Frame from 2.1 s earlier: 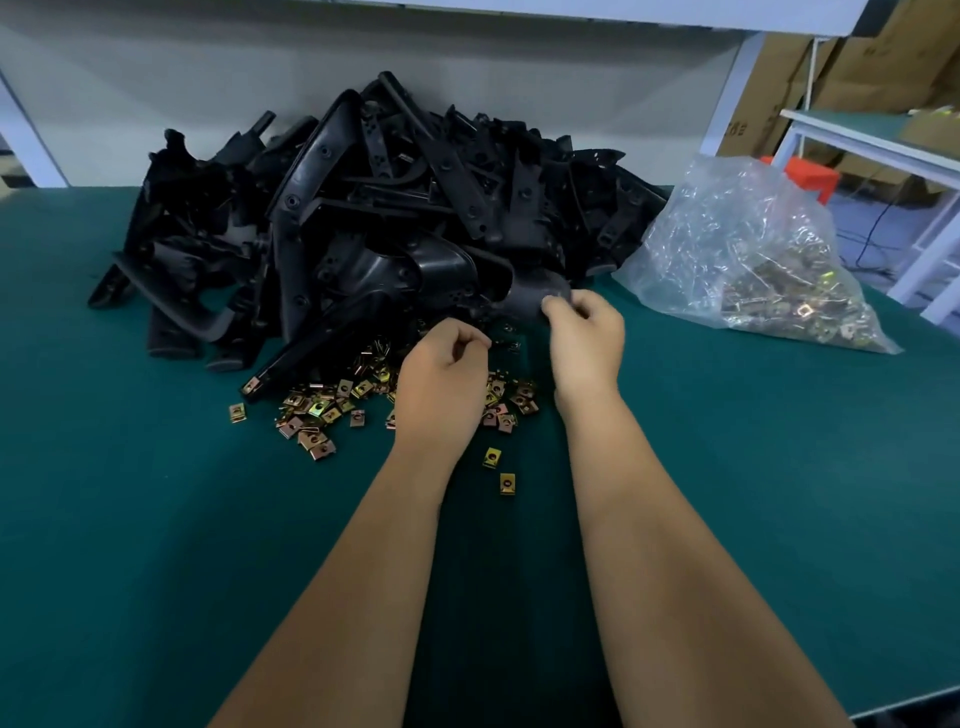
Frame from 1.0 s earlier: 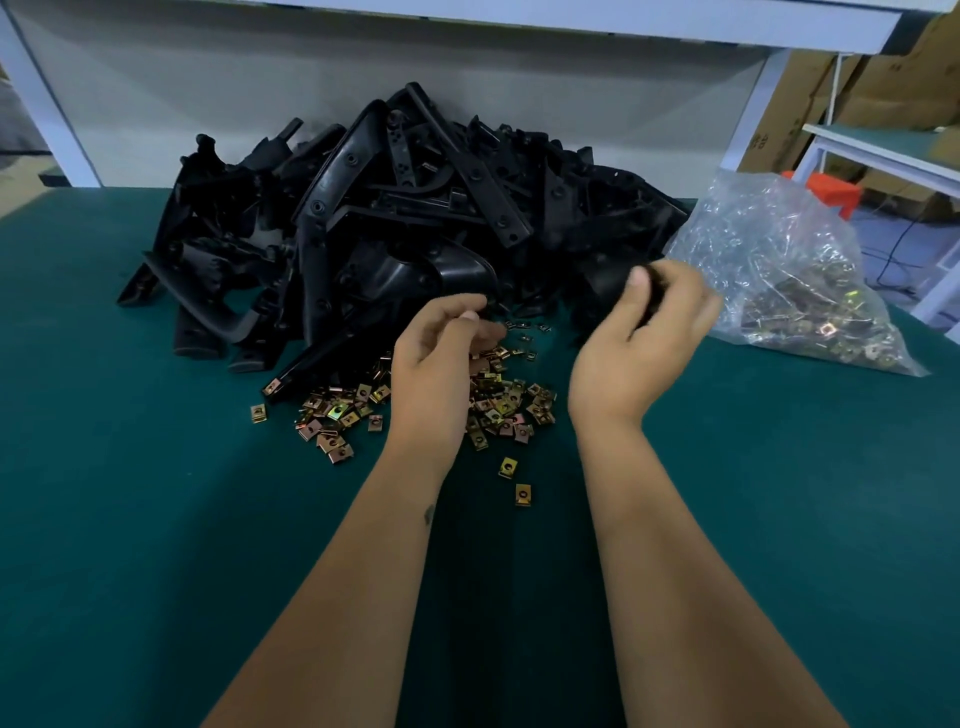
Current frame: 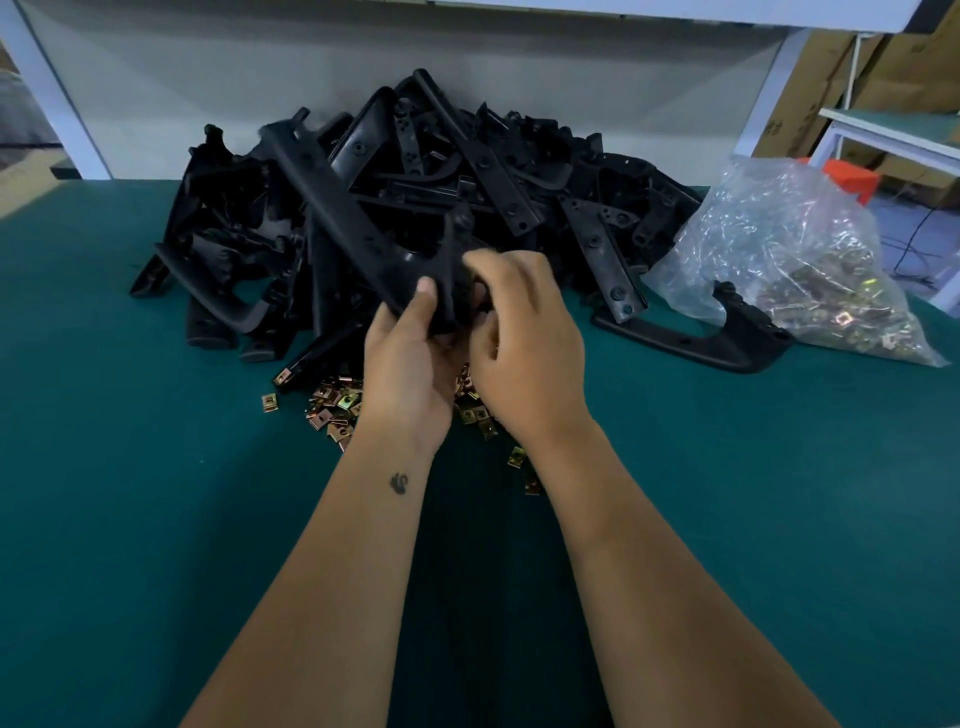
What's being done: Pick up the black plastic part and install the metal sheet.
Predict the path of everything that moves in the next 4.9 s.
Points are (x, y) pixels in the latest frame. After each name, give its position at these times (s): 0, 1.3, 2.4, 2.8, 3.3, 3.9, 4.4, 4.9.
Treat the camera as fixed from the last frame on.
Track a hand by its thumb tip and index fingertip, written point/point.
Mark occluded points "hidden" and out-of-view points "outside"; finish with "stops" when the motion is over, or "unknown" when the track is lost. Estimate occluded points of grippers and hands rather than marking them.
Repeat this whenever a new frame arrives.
black plastic handle: (382, 255) (381, 274) (407, 279) stops
left hand: (429, 286)/(442, 271) (446, 307)/(440, 296) (466, 311)/(471, 295) (469, 311)/(474, 293) (474, 294)/(478, 289) stops
right hand: (496, 317)/(469, 259) (520, 317)/(520, 288) (517, 283)/(517, 265) (513, 282)/(516, 267) (509, 282)/(512, 278) (502, 292)/(515, 285) (498, 289)/(515, 286) (496, 291)/(522, 280)

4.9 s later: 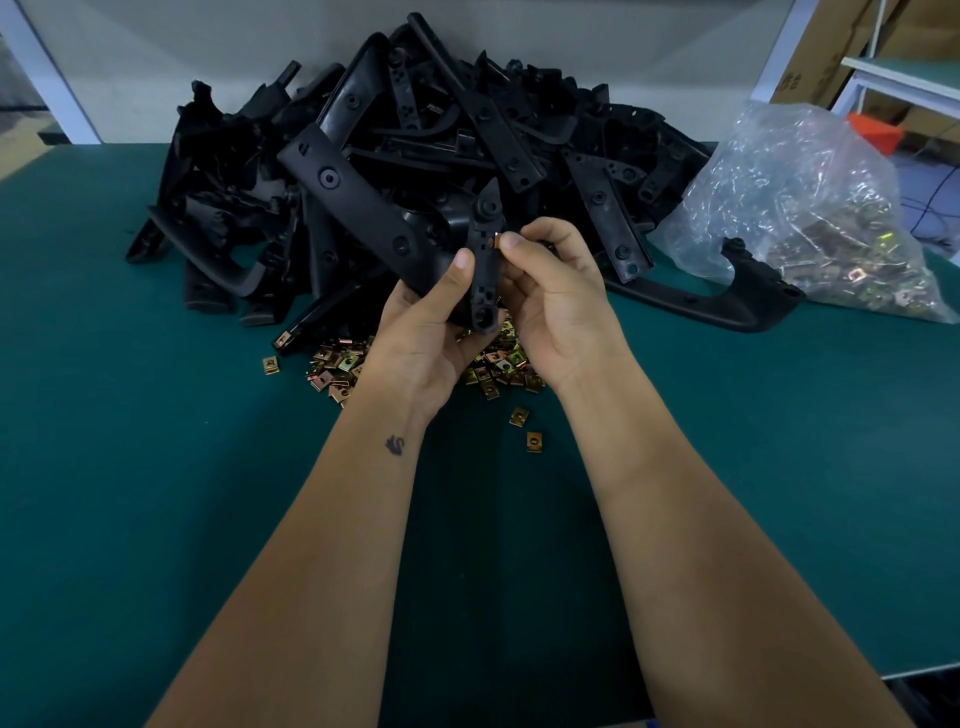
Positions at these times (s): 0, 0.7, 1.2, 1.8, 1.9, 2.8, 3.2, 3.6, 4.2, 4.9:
black plastic handle: (401, 242) (419, 251) (409, 246) (422, 241) (418, 239) (395, 239) (373, 239) (387, 239) (390, 239) (369, 251)
brass metal clip: (498, 240) (503, 258) (502, 240) (508, 249) (504, 247) (482, 238) (461, 236) (474, 240) (480, 241) (444, 228)
brass metal clip: hidden hidden hidden hidden hidden hidden hidden hidden (539, 285) (480, 249)
left hand: (471, 253)/(473, 245) (477, 267)/(483, 274) (477, 256)/(475, 249) (486, 254)/(482, 253) (486, 253)/(481, 251) (465, 253)/(462, 247) (442, 251)/(436, 250) (456, 253)/(450, 254) (461, 255)/(451, 259) (427, 244)/(438, 241)
right hand: (496, 248)/(523, 235) (501, 261)/(530, 247) (501, 247)/(547, 251) (510, 254)/(561, 251) (507, 252)/(559, 252) (487, 241)/(501, 248) (615, 292)/(593, 264) (550, 296)/(543, 292) (551, 294)/(538, 276) (482, 258)/(479, 234)

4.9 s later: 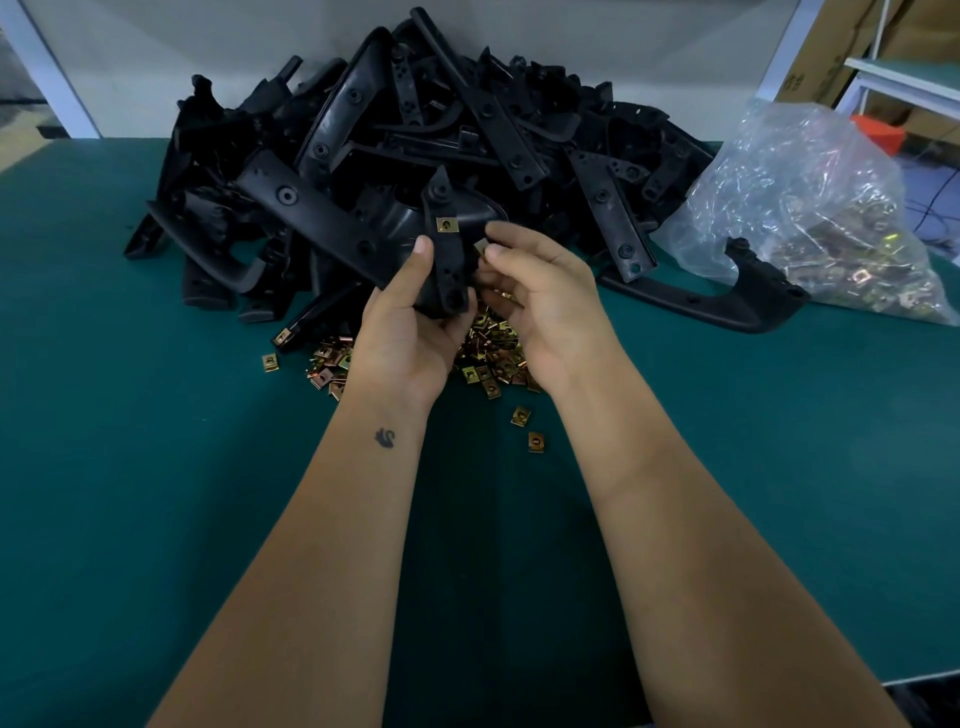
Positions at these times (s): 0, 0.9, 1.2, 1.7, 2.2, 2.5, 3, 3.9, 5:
black plastic handle: (370, 248) (368, 241) (367, 241) (377, 240) (389, 231) (394, 233) (389, 221) (407, 226) (388, 223)
brass metal clip: (447, 225) (442, 208) (440, 207) (452, 211) (468, 202) (474, 211) (475, 204) (492, 221) (476, 204)
brass metal clip: (483, 246) (471, 257) (467, 257) (472, 263) (480, 251) (481, 262) (482, 259) (484, 278) (473, 260)
left hand: (429, 241)/(440, 238) (443, 263)/(450, 239) (439, 261)/(449, 240) (447, 266)/(457, 248) (453, 250)/(451, 236) (454, 259)/(460, 246) (453, 255)/(453, 233) (455, 268)/(462, 245) (459, 260)/(458, 240)
right hand: (485, 256)/(482, 232) (473, 263)/(470, 236) (475, 262)/(467, 247) (473, 268)/(474, 251) (479, 257)/(488, 243) (477, 267)/(502, 254) (477, 266)/(520, 258) (484, 280)/(529, 260) (471, 268)/(522, 264)

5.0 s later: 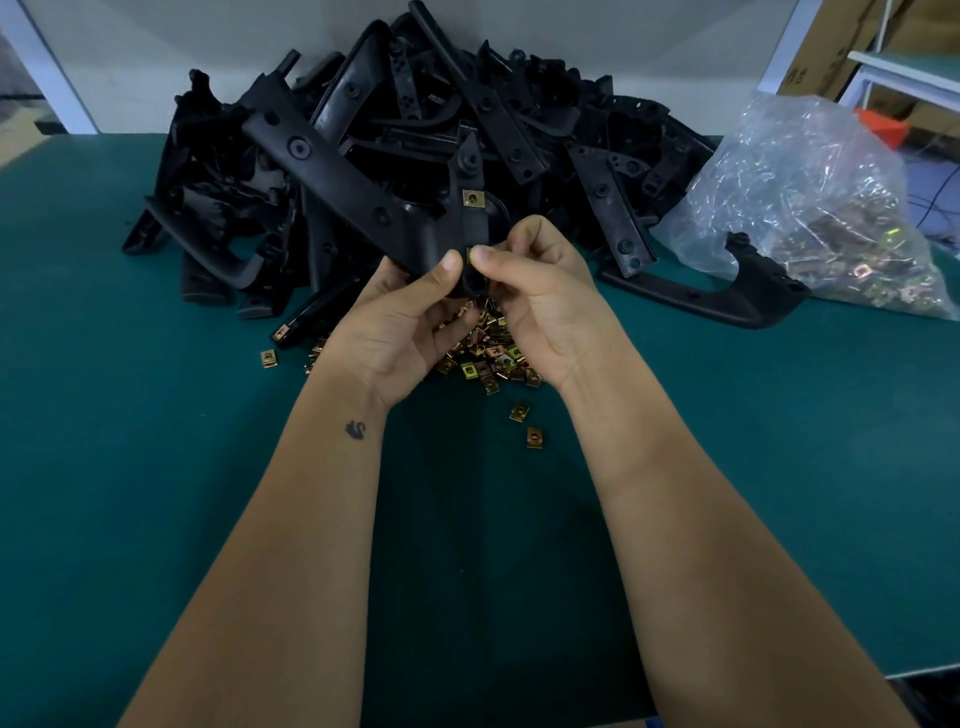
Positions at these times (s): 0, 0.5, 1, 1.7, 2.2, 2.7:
black plastic handle: (386, 218) (365, 271) (370, 270) (409, 265) (392, 244) (408, 244)
brass metal clip: (474, 198) (420, 189) (429, 194) (499, 213) (453, 170) (462, 159)
brass metal clip: (471, 255) (466, 225) (473, 233) (484, 223) (491, 216) (505, 194)
left hand: (457, 255)/(457, 235) (449, 252)/(471, 242) (453, 260)/(474, 257) (495, 283)/(505, 263) (411, 222)/(437, 227) (441, 229)/(447, 236)
right hand: (469, 263)/(521, 259) (451, 233)/(462, 233) (456, 240)/(472, 247) (481, 214)/(488, 229) (550, 214)/(505, 226) (477, 238)/(464, 233)

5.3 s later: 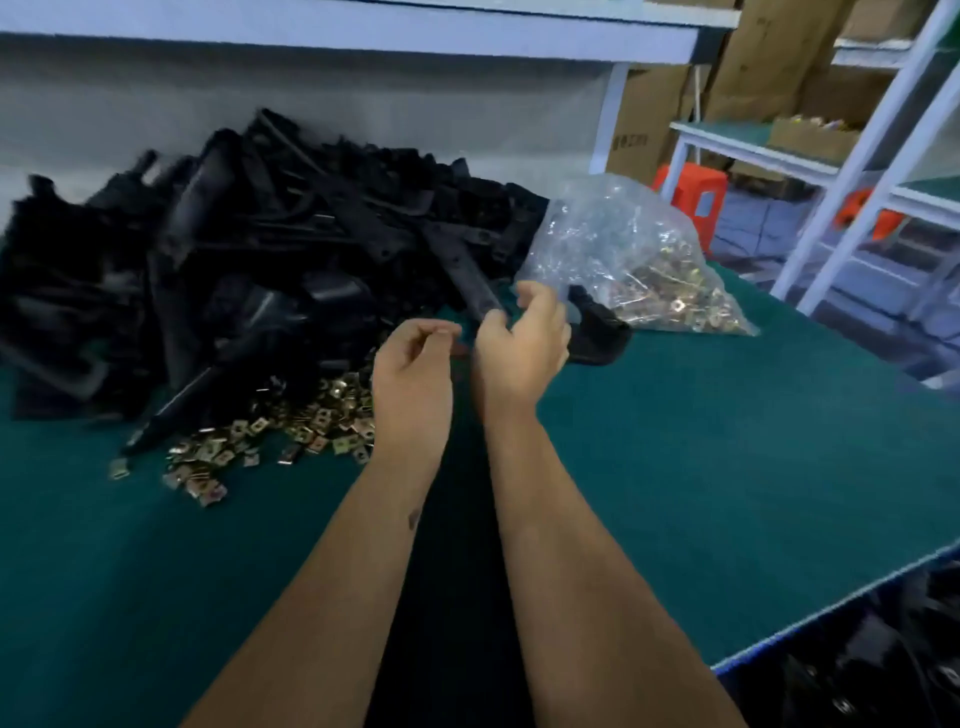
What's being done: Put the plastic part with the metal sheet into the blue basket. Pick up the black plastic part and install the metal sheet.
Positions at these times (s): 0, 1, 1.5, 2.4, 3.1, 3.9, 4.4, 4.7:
black plastic handle: (461, 270) (357, 280) (341, 285) (429, 305) (241, 300) (225, 312) (226, 314) (241, 309)
yellow-green metal clip: hidden hidden hidden hidden hidden (359, 326) (354, 309) (348, 307)
left hand: (439, 332)/(463, 336) (221, 312)/(295, 293) (312, 331)/(310, 309) (363, 365)/(375, 316) (298, 335)/(297, 321) (305, 332)/(290, 314) (319, 334)/(297, 311) (327, 335)/(308, 312)
right hand: (505, 317)/(526, 286) (453, 314)/(447, 302) (441, 315)/(470, 254) (428, 279)/(434, 250) (415, 316)/(399, 308) (371, 331)/(357, 319) (359, 319)/(354, 296) (357, 317)/(349, 300)

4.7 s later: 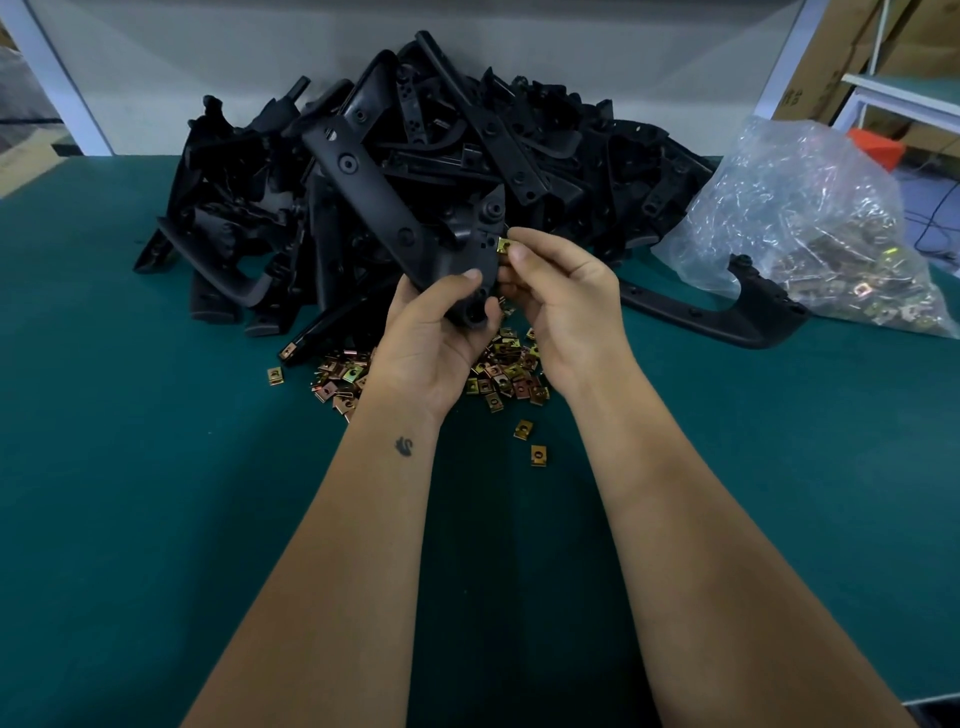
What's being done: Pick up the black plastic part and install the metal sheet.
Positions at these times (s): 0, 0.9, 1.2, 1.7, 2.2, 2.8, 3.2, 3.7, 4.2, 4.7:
black plastic handle: (405, 236) (403, 239) (401, 239) (404, 242) (418, 237) (383, 242) (375, 244) (382, 238) (388, 239) (379, 245)
yellow-green metal clip: (504, 246) (498, 255) (496, 254) (491, 254) (501, 254) (467, 238) (455, 222) (457, 210) (461, 212) (448, 210)
copper-colored metal clip: hidden hidden hidden hidden hidden hidden (512, 267) (484, 260) (483, 262) (493, 257)
left hand: (482, 273)/(463, 248) (476, 255)/(460, 246) (477, 257)/(459, 244) (485, 263)/(468, 243) (486, 260)/(476, 253) (456, 259)/(443, 257) (458, 274)/(441, 258) (455, 264)/(453, 246) (456, 263)/(453, 244) (449, 266)/(447, 242)
right hand: (511, 258)/(507, 239) (498, 261)/(506, 239) (493, 261)/(503, 241) (487, 258)/(502, 242) (513, 247)/(508, 233) (536, 339)/(525, 339) (517, 266)/(508, 252) (490, 267)/(482, 254) (498, 264)/(480, 257) (492, 274)/(488, 250)

